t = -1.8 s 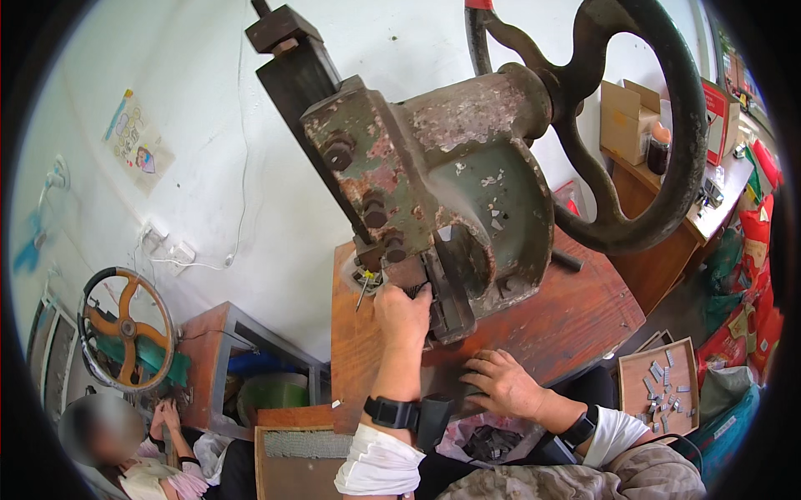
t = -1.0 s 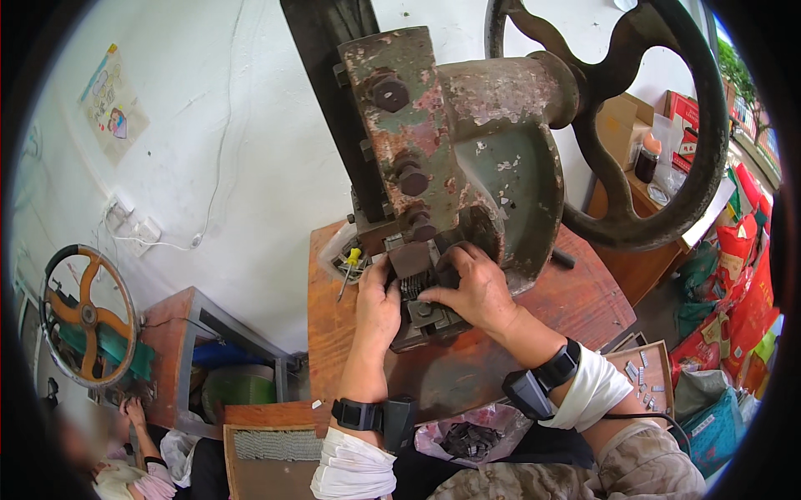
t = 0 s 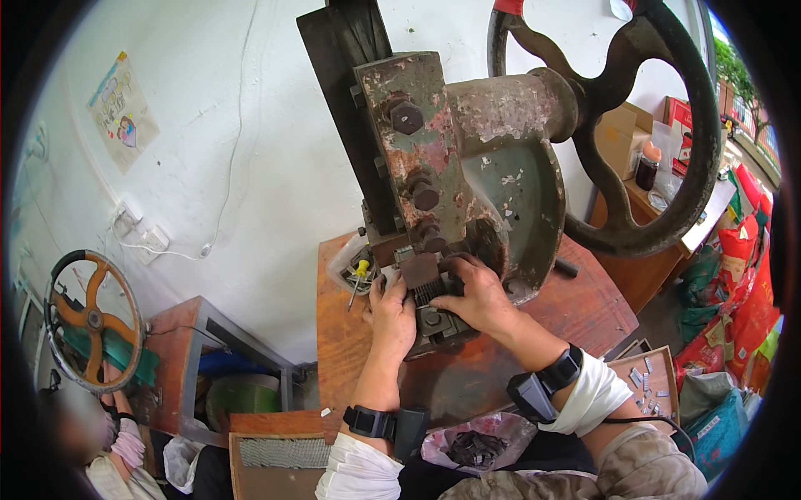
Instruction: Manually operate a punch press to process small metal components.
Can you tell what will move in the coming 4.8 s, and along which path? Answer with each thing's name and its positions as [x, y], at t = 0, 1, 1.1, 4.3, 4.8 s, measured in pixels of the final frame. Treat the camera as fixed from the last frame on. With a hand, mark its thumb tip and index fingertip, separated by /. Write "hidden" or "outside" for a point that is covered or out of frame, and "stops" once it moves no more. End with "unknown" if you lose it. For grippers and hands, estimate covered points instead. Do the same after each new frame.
large black press handwheel: [601, 105] [601, 105] [601, 105] [577, 102] [597, 104]
bundle of small metal strips: [427, 292] [427, 291] [427, 291] [360, 331] [439, 386]
left hand: [408, 297]/[407, 269] [409, 294]/[405, 266] [409, 295]/[406, 266] [362, 339]/[349, 328] [442, 404]/[414, 373]
right hand: [436, 299]/[442, 264] [435, 301]/[441, 272] [434, 300]/[441, 269] outside [464, 428]/[441, 398]

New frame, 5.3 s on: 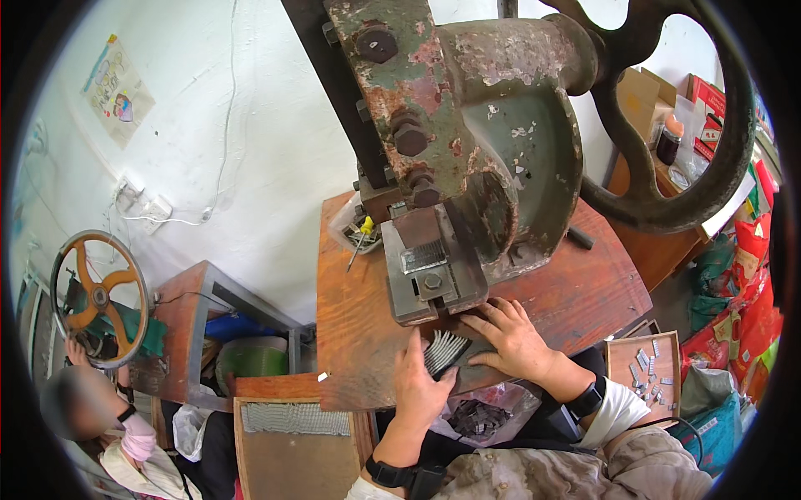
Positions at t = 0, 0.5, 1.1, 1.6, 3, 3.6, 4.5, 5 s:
bundle of small metal strips: [443, 351] [433, 360] [435, 355] [437, 355] [434, 351] [437, 351] [392, 393] hidden
left hand: [449, 372]/[415, 330] [438, 373]/[393, 339] [441, 375]/[405, 342] [441, 374]/[423, 351] [438, 370]/[405, 340] [443, 374]/[421, 346] [363, 382]/[399, 373] [439, 419]/[425, 416]
right hand: [474, 362]/[465, 316] [451, 395]/[431, 347] [466, 388]/[453, 341] [459, 390]/[451, 340] [445, 409]/[421, 362] [460, 378]/[468, 319] [474, 371]/[476, 335] [467, 361]/[468, 335]

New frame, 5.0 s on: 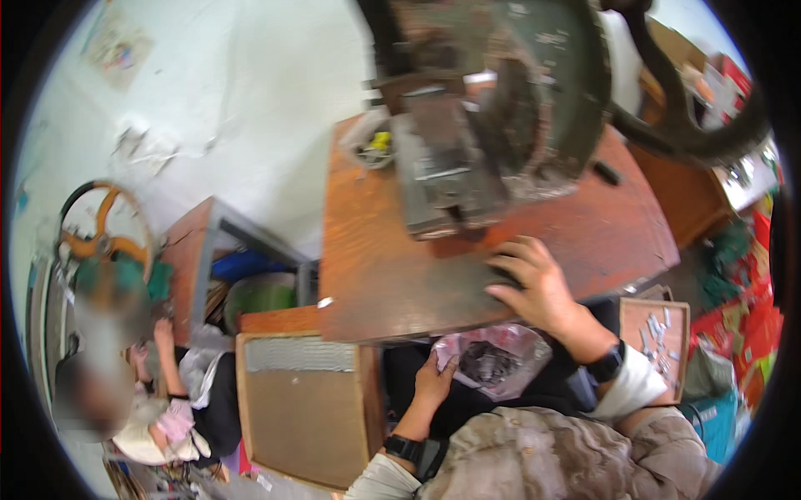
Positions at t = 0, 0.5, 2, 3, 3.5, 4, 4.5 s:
bundle of small metal strips: hidden [260, 352] [253, 342] [451, 284] [447, 284] [445, 285] [420, 170]
left hand: [453, 359]/[439, 355] [262, 353]/[253, 357] [258, 346]/[252, 337] [452, 305]/[437, 264] [449, 307]/[431, 262] [443, 308]/[425, 267] [431, 181]/[405, 163]
right hand: [493, 292]/[496, 261] [512, 297]/[518, 269] [503, 301]/[505, 273] [470, 302]/[473, 246] [459, 300]/[442, 251] [456, 299]/[441, 256] [487, 311]/[477, 278]

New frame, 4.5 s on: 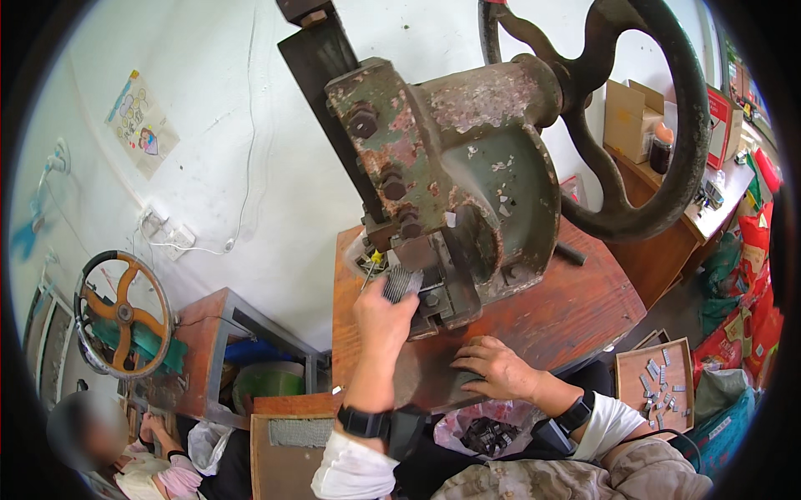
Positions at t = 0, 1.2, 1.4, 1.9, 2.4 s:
bundle of small metal strips: [402, 284] [433, 278] [432, 279] [439, 276] [442, 277]
left hand: [410, 292]/[390, 279] [410, 283]/[406, 258] [412, 283]/[409, 257] [422, 282]/[419, 256] [424, 285]/[420, 256]
right hand: [466, 389]/[455, 364] [445, 287]/[451, 263] [433, 295]/[448, 253] [443, 297]/[457, 249] outside

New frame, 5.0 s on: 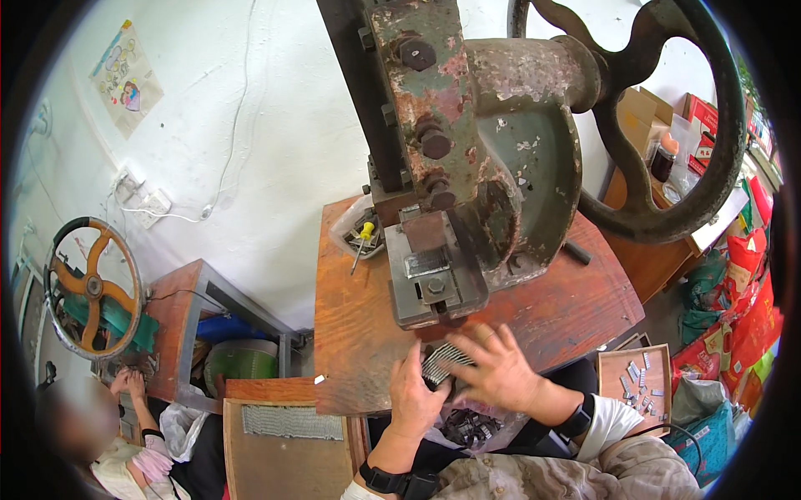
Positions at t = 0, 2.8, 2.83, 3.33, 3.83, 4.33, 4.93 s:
bundle of small metal strips: hidden hidden hidden [255, 419] [254, 421] [248, 426] [434, 361]
left hand: [447, 379]/[419, 341] [334, 435]/[332, 435] [303, 436]/[304, 437] [254, 420]/[244, 418] [259, 425]/[248, 418] [251, 430]/[244, 425] [426, 382]/[421, 348]
right hand: [462, 396]/[445, 360] [498, 364]/[502, 334] [500, 366]/[504, 335] [496, 362]/[512, 332] [502, 358]/[514, 334] [499, 362]/[503, 337] [478, 376]/[475, 337]

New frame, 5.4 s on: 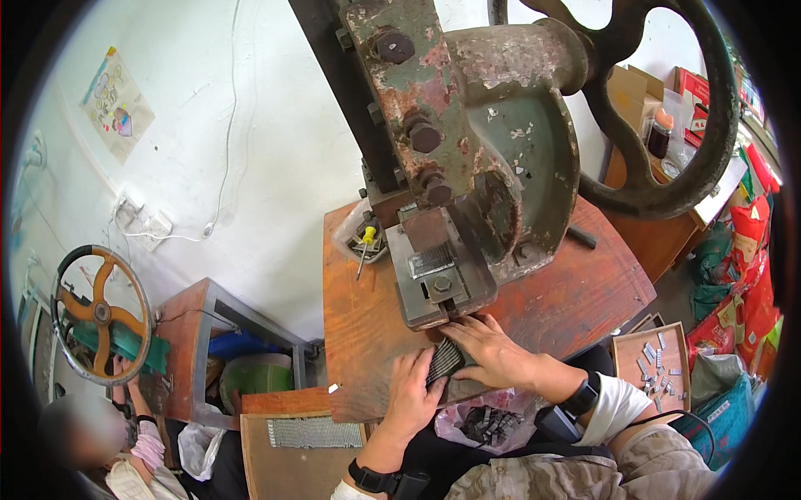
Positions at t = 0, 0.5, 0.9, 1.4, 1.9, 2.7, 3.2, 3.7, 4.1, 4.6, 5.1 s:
large black press handwheel: [608, 60] [608, 60] [608, 60] [608, 60] [608, 60] [608, 60] [628, 61] [607, 59] [607, 64] [611, 65] hidden
bundle of small metal strips: [444, 360] [440, 360] [392, 282] [414, 256] [435, 264] [438, 258] [449, 259] [438, 259] [433, 263] [418, 257] [385, 324]
left hand: [443, 379]/[431, 346] [436, 380]/[422, 355] [402, 296]/[377, 283] [431, 245]/[417, 243] [410, 264]/[409, 242] [419, 267]/[418, 239] [420, 270]/[417, 247] [423, 262]/[426, 237] [425, 275]/[430, 248] [431, 256]/[410, 248] [386, 344]/[368, 327]
right hand: [458, 372]/[446, 324] [456, 369]/[436, 328] [487, 369]/[476, 346] [485, 368]/[475, 346] [452, 275]/[459, 248] [476, 265]/[487, 229] [681, 6]/[673, 13] unknown

